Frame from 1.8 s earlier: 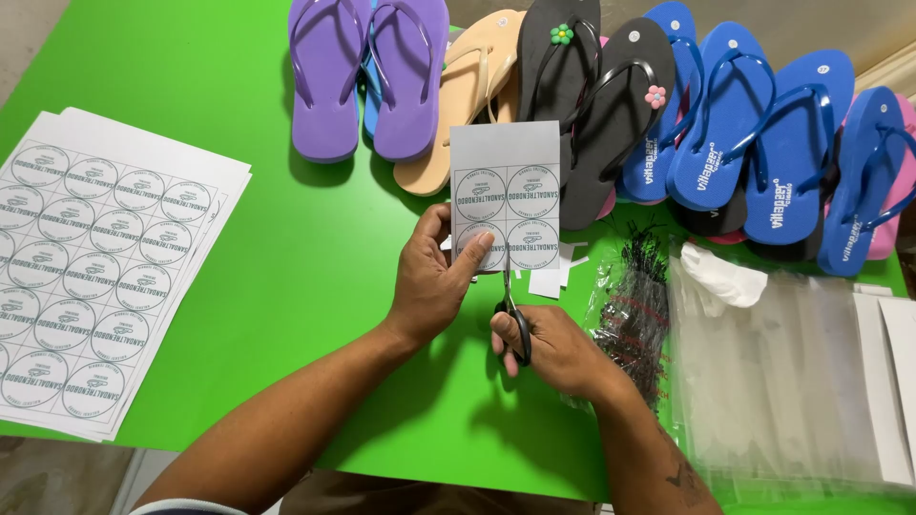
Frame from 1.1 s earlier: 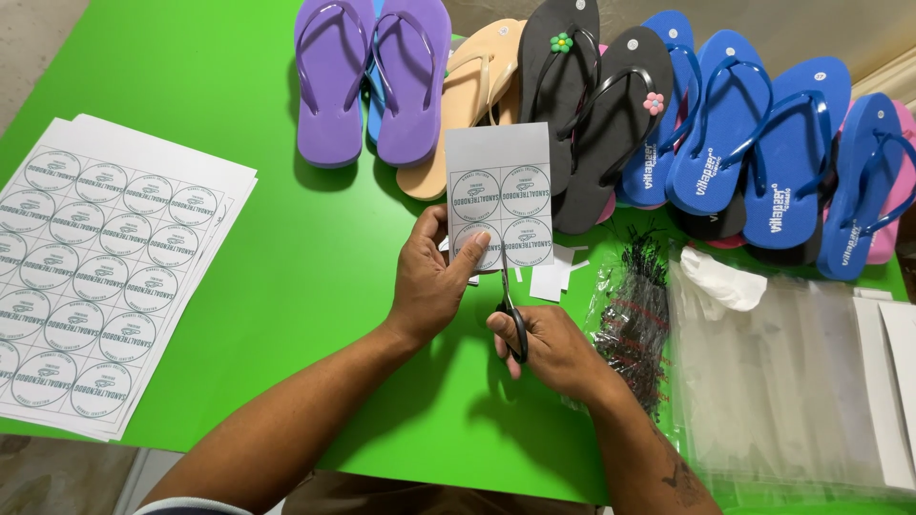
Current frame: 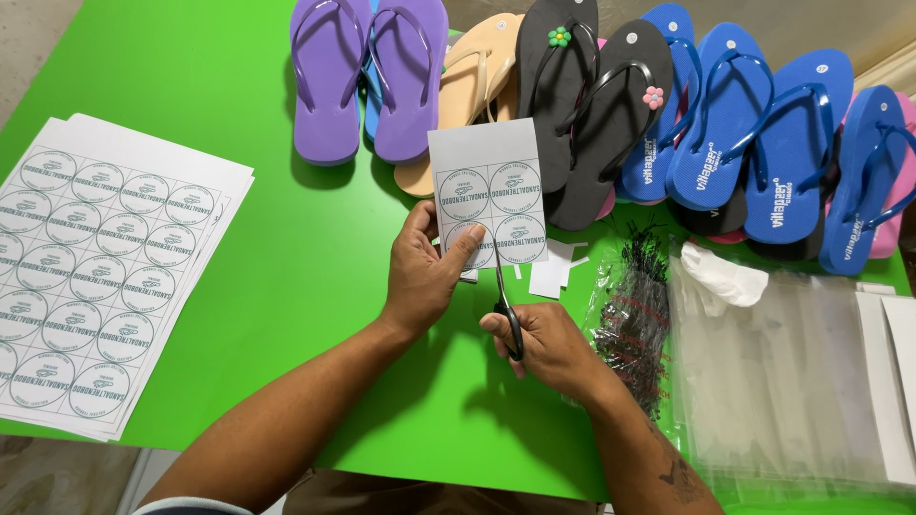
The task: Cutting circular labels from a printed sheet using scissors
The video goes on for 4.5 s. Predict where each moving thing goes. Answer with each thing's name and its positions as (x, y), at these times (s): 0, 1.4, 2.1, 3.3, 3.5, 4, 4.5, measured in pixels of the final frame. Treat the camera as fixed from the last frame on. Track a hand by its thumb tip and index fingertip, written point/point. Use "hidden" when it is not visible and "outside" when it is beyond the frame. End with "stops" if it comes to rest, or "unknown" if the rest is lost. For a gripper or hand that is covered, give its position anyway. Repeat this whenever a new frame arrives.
printed label sheet piece: (488, 195) (504, 207) (501, 208) (509, 225) stops
left hand: (481, 224)/(466, 210) (497, 238)/(485, 215) (489, 234)/(480, 219) (496, 239)/(483, 209) stops

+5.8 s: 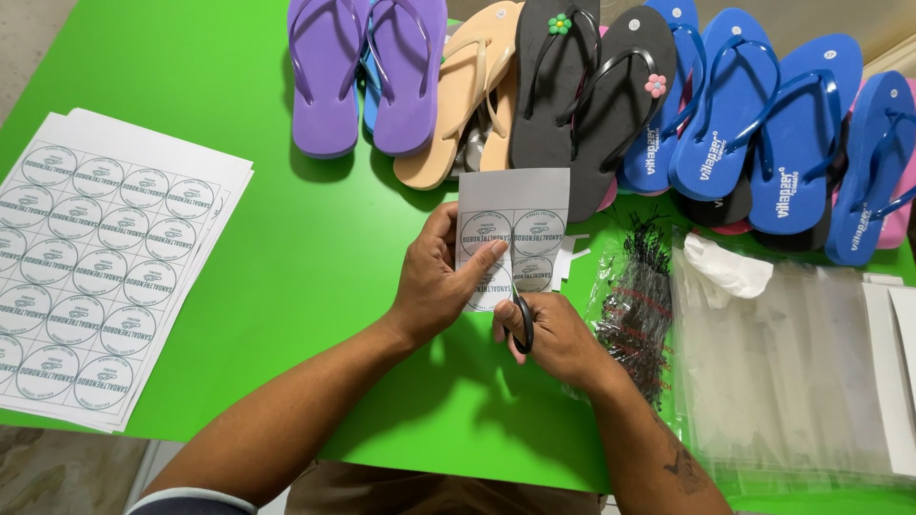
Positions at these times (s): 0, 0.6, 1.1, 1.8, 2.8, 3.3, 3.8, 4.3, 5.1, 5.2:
printed label sheet piece: (514, 237) (508, 233) (506, 233) (511, 250) (509, 250) (508, 249) (498, 253) (512, 269) stops
left hand: (500, 241)/(490, 212) (499, 238)/(485, 205) (500, 235)/(485, 205) (498, 236)/(483, 204) (498, 236)/(484, 202) (497, 237)/(482, 204) (486, 224)/(474, 203) (500, 240)/(487, 201) stops

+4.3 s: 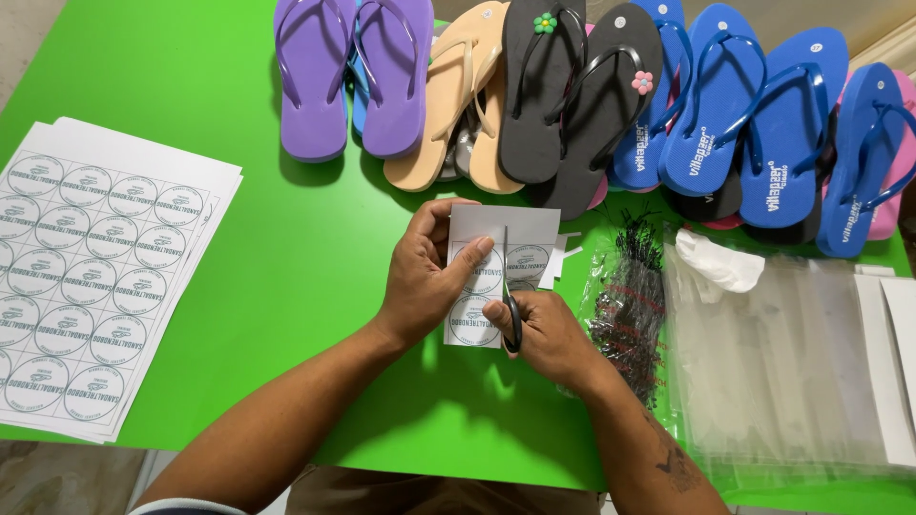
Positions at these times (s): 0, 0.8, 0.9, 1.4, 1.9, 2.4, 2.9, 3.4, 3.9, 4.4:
printed label sheet piece: (502, 269) (498, 267) (499, 267) (496, 267) (500, 279) (497, 278) (493, 277) (505, 258) (514, 259) (488, 246)
two-label paper strip: hidden hidden hidden hidden hidden hidden hidden (418, 259) (369, 256) (369, 256)
left hand: (489, 241)/(475, 202) (486, 241)/(473, 202) (486, 240)/(473, 201) (483, 230)/(472, 208) (490, 241)/(483, 250) (487, 242)/(480, 250) (484, 243)/(480, 249) (437, 212)/(424, 224) (487, 277)/(476, 223) (481, 247)/(474, 253)

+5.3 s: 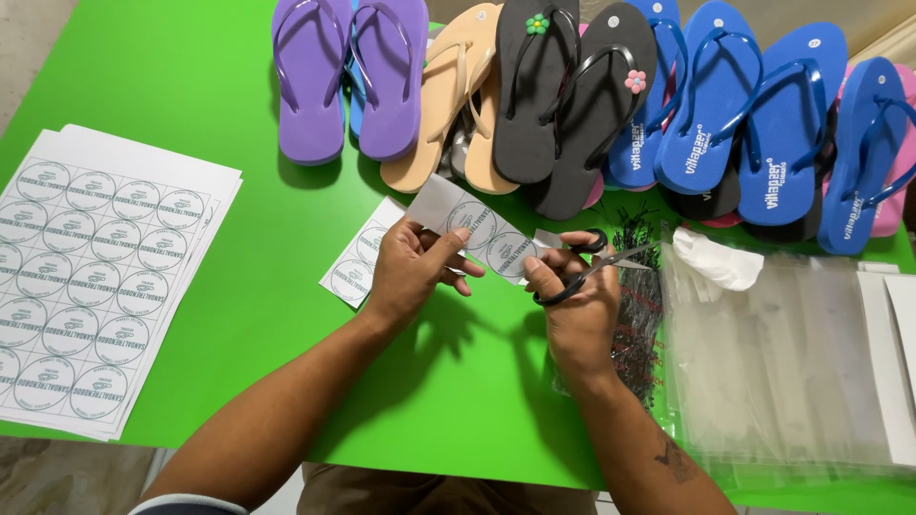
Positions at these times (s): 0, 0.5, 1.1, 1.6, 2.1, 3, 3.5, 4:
black-handled scissors: (590, 266) (616, 266) (619, 264) (625, 264) (497, 291) stops
printed label sheet piece: (474, 229) (490, 237) (494, 239) (484, 226) (443, 194) (475, 225) stops
left hand: (467, 231)/(462, 229) (490, 250)/(486, 252) (489, 248)/(481, 249) (481, 239)/(473, 241) (449, 206)/(444, 201) (476, 236)/(472, 234) stops
right hand: (530, 260)/(566, 238) (550, 249)/(587, 231) (555, 247)/(592, 227) (580, 239)/(591, 229) (485, 298)/(478, 344) stops

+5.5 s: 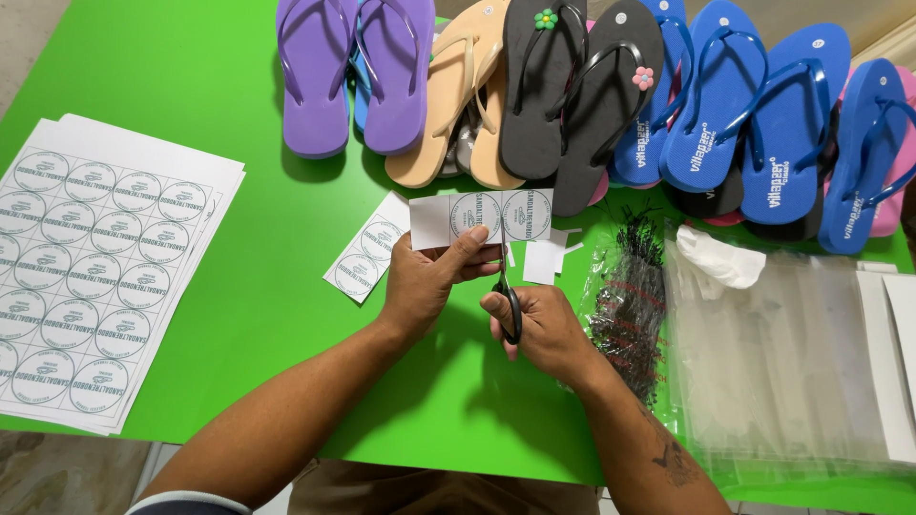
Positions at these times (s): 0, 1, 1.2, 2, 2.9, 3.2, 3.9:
printed label sheet piece: (481, 219) (484, 230) (484, 230) (482, 230) (471, 244) (468, 246) (471, 256)
left hand: (486, 231)/(485, 226) (494, 236)/(485, 237) (493, 237)/(485, 238) (490, 236)/(483, 237) (468, 225)/(465, 223) (468, 238)/(462, 241) (471, 248)/(467, 250)

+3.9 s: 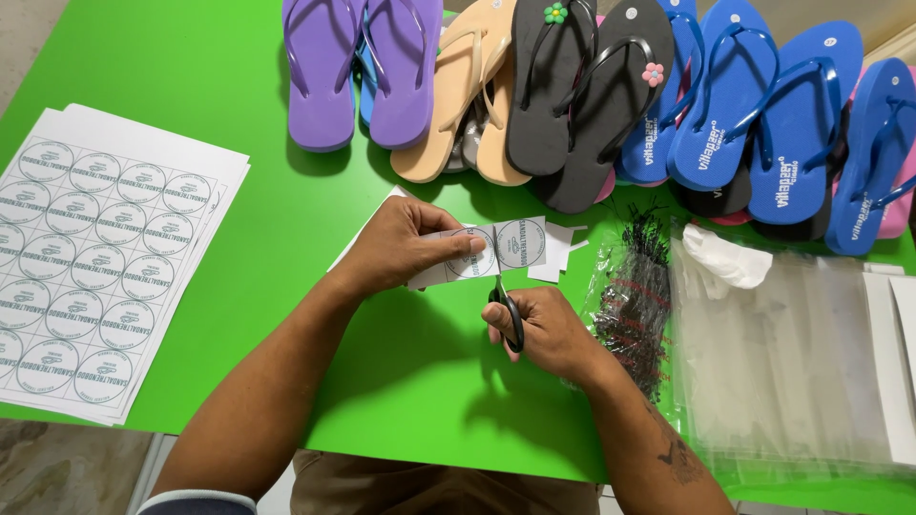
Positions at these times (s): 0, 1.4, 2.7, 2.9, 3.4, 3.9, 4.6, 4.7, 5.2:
black-handled scissors: (501, 293) (502, 290) (500, 291) (500, 293) (493, 304) (491, 306) (495, 308) (500, 303) (582, 263)
printed label sheet piece: (477, 252) (474, 251) (478, 260) (476, 260) (469, 271) (465, 276) (433, 276) (425, 274) (401, 297)
left hand: (476, 243)/(472, 245) (479, 243)/(475, 245) (487, 243)/(477, 192) (490, 270)/(491, 183) (471, 279)/(508, 252) (471, 291)/(510, 248) (465, 277)/(495, 217) (461, 274)/(491, 207) (441, 302)/(482, 223)
right hand: (479, 301)/(491, 343) (478, 300)/(499, 345) (477, 306)/(498, 346) (476, 306)/(498, 346) (471, 317)/(500, 353) (468, 321)/(501, 358) (470, 324)/(502, 358) (474, 319)/(508, 356) (517, 256)/(542, 245)

